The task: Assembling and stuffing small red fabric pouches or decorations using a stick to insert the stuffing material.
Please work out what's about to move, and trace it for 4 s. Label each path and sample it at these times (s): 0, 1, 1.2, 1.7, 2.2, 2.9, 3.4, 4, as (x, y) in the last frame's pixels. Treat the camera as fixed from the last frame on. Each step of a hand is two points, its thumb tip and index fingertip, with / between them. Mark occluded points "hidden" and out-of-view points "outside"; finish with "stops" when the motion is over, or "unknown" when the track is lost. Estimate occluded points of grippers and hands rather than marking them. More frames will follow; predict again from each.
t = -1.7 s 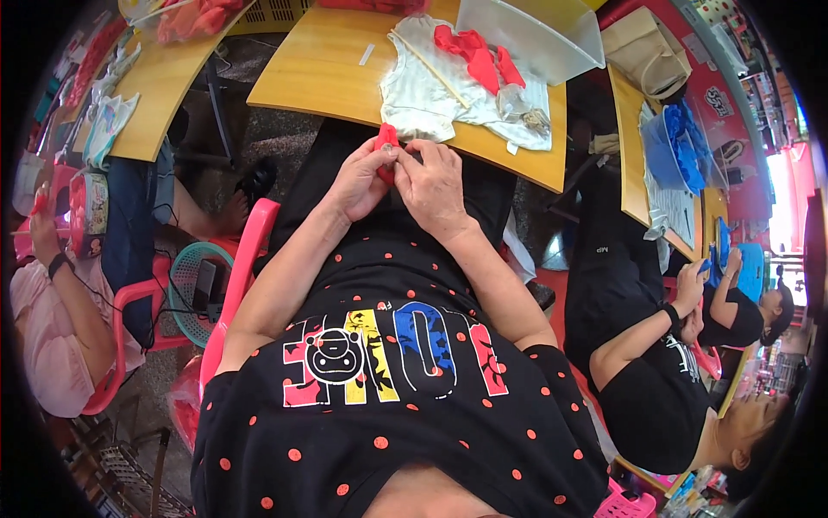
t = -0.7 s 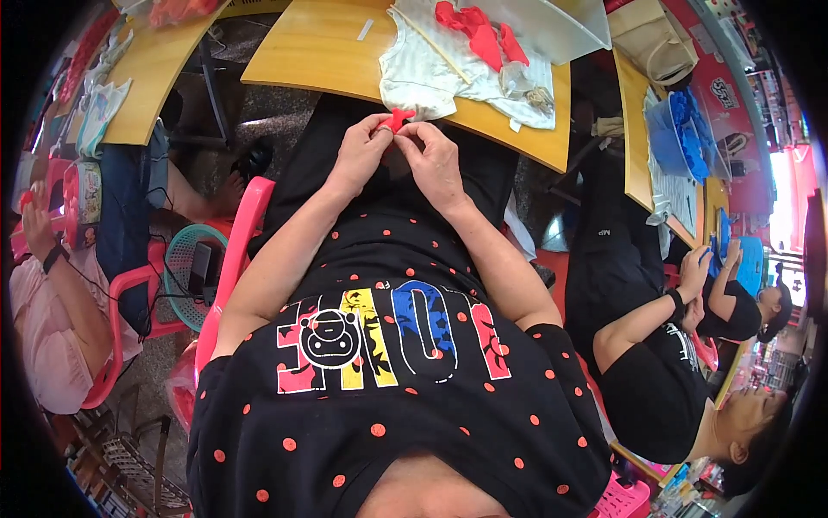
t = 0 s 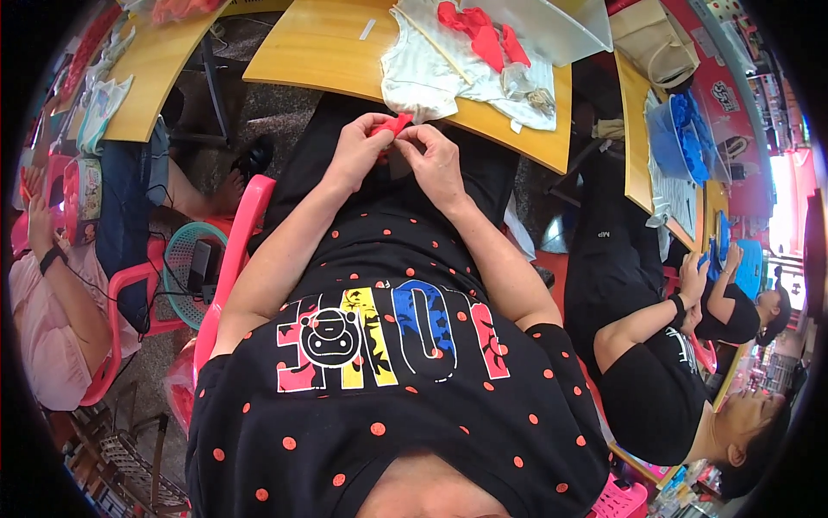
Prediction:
red fabric pouch: (393, 126) (392, 126) (395, 134) (408, 112) (458, 125) (406, 126) (417, 121) (412, 128)
left hand: (393, 130)/(396, 123) (385, 128)/(387, 126) (382, 123)/(397, 126) (380, 110)/(395, 104) (382, 111)/(404, 110) (399, 117)/(413, 109) (411, 131)/(415, 113) (405, 123)/(413, 120)
right hand: (400, 140)/(403, 134) (401, 137)/(403, 132) (413, 130)/(413, 127) (419, 128)/(430, 116) (467, 127)/(468, 123) (424, 144)/(424, 122) (424, 136)/(430, 123) (421, 142)/(430, 128)

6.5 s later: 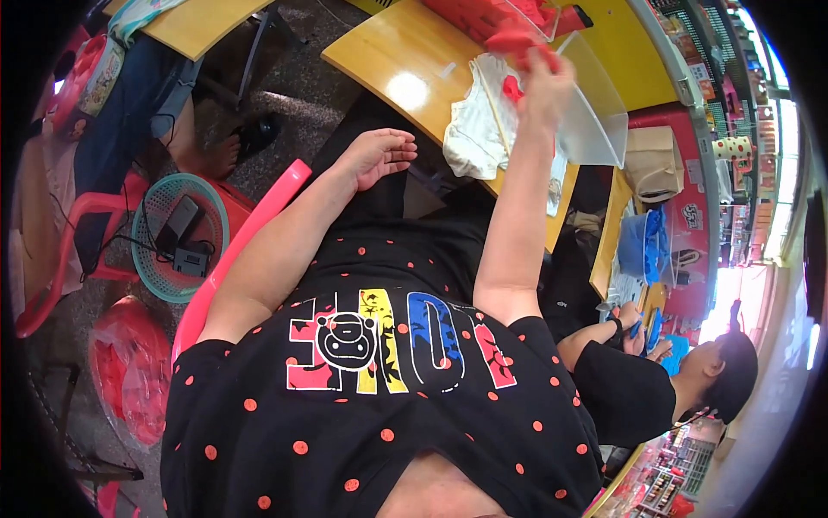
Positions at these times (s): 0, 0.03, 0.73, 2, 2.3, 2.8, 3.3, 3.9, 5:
red fabric pouch: (520, 43) (546, 44) (414, 95) (441, 84) (430, 98) (427, 140) (431, 152) (437, 152) (409, 119)
left hand: (403, 139)/(410, 138) (401, 139)/(408, 138) (400, 113)/(408, 109) (397, 137)/(410, 133) (405, 112)/(415, 105) (417, 128)/(429, 124) (422, 134)/(426, 131) (428, 142)/(428, 136) (399, 113)/(403, 113)
right hand: (528, 54)/(533, 50) (554, 50)/(561, 44) (425, 113)/(419, 90) (448, 85)/(457, 81) (440, 110)/(450, 99) (440, 160)/(442, 138) (441, 166)/(442, 158) (448, 167)/(447, 158) (439, 126)/(431, 123)

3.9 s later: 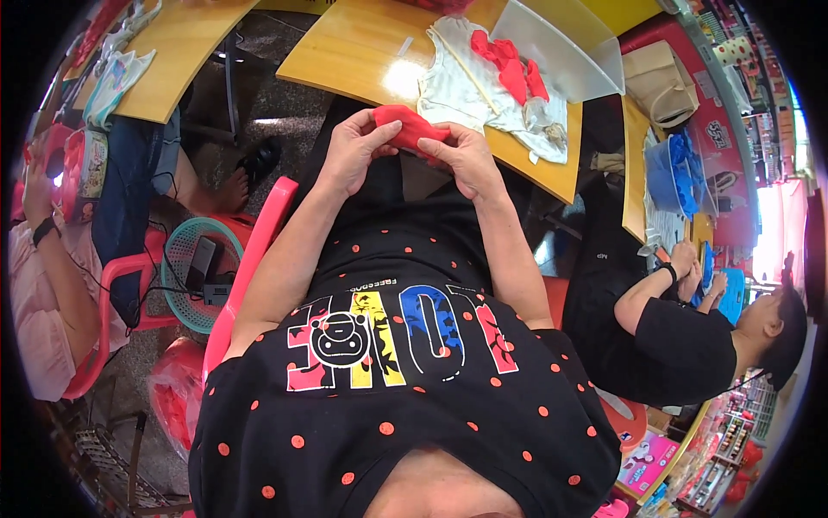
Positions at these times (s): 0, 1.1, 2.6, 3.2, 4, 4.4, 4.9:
red fabric pouch: (409, 129) (372, 107) (425, 122) (435, 192) (500, 268) hidden hidden
left hand: (395, 122)/(396, 116) (360, 104)/(367, 102) (392, 117)/(403, 119) (440, 174)/(443, 173) (402, 158)/(408, 161) (466, 212)/(463, 218) (499, 206)/(499, 203)
right hand: (423, 141)/(423, 132) (400, 103)/(395, 103) (429, 111)/(426, 112) (468, 187)/(457, 172) (483, 253)/(486, 250) (486, 205)/(488, 203) (471, 222)/(474, 219)

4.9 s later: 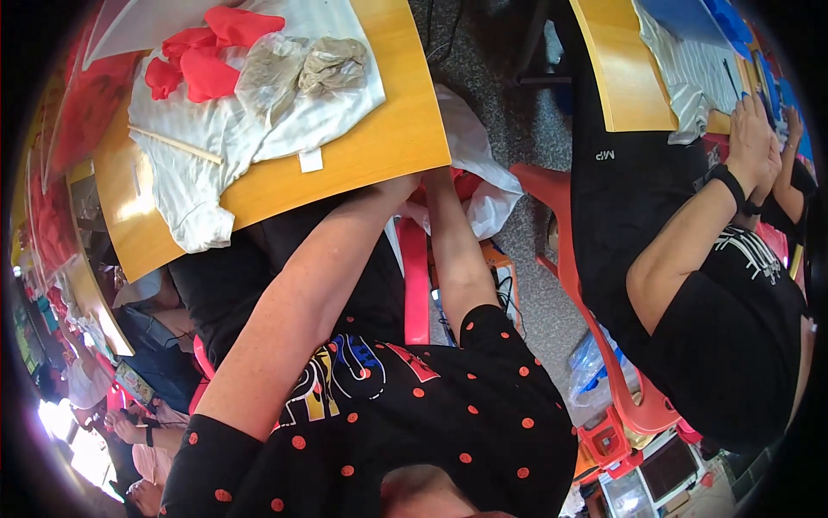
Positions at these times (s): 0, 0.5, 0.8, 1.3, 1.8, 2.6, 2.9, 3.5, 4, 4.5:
red fabric pouch: (207, 75) (207, 75) (207, 75) (207, 75) (207, 75) (207, 75) (207, 75) (191, 89) (142, 249) (135, 236)
wooden stick: (175, 144) (175, 144) (175, 144) (175, 144) (175, 144) (175, 144) (175, 144) (175, 144) (175, 144) (141, 163)
white sack of red pouches: (466, 177) (463, 174) (444, 174) (448, 178) (460, 174) (337, 262) stops
left hand: (408, 148)/(411, 137) (419, 144)/(421, 131) (404, 136)/(406, 122) (416, 120)/(407, 98) (415, 120)/(408, 103) (402, 273)/(427, 252) (204, 343)/(209, 312) (152, 259)/(162, 231) (126, 223)/(141, 203) (122, 227)/(131, 207)
right hand: (427, 139)/(430, 132) (428, 131)/(433, 123) (457, 193)/(468, 187) (488, 200)/(489, 187) (520, 212)/(516, 196) (464, 151)/(473, 120) (207, 83)/(211, 46) (204, 98)/(203, 60) (175, 160)/(173, 135) (186, 175)/(184, 161)

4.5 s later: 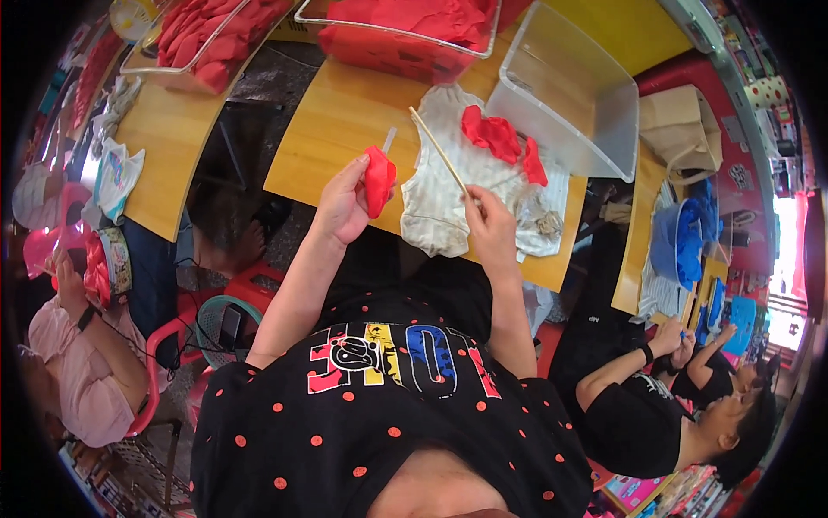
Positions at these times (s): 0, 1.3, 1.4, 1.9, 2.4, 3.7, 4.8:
red fabric pouch: (378, 179) (393, 194) (389, 198) (388, 195) (382, 194) (376, 187) (366, 186)
wooden stick: (441, 155) (426, 219) (421, 221) (416, 223) (413, 220) (397, 219) (411, 201)
left hand: (363, 156)/(383, 156) (397, 164)/(407, 160) (396, 166)/(404, 162) (402, 175)/(404, 163) (387, 165)/(398, 161) (365, 162)/(388, 161) (344, 163)/(355, 163)
right hand: (472, 204)/(472, 194) (446, 245)/(440, 230) (443, 248)/(436, 234) (437, 248)/(430, 236) (430, 247)/(423, 235) (414, 248)/(400, 242) (424, 242)/(410, 239)

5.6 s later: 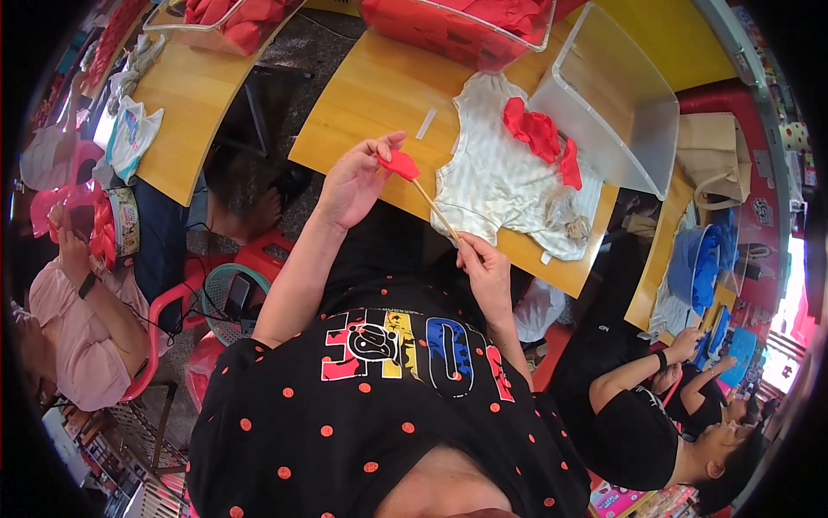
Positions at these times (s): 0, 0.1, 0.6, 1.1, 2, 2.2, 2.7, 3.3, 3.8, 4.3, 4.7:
red fabric pouch: (400, 164) (400, 173) (403, 172) (406, 172) (403, 168) (407, 172) (406, 177) (391, 192) (398, 178) (399, 176) (403, 169)
wooden stick: (433, 206) (433, 210) (424, 212) (423, 216) (419, 215) (427, 210) (428, 210) (419, 215) (419, 204) (416, 212) (423, 205)
left hand: (378, 156)/(383, 150) (378, 161)/(384, 148) (390, 192)/(391, 119) (393, 189)/(395, 124) (393, 163)/(403, 143) (398, 173)/(408, 153) (398, 178)/(411, 163) (390, 179)/(389, 189) (384, 159)/(395, 165) (383, 149)/(397, 153) (378, 142)/(390, 147)
right hand: (462, 244)/(456, 236) (460, 244)/(455, 234) (442, 242)/(434, 234) (437, 243)/(426, 235) (432, 241)/(421, 236) (434, 230)/(422, 225) (437, 232)/(424, 226) (429, 228)/(422, 226) (427, 214)/(420, 218) (423, 220)/(412, 225) (431, 225)/(418, 227)

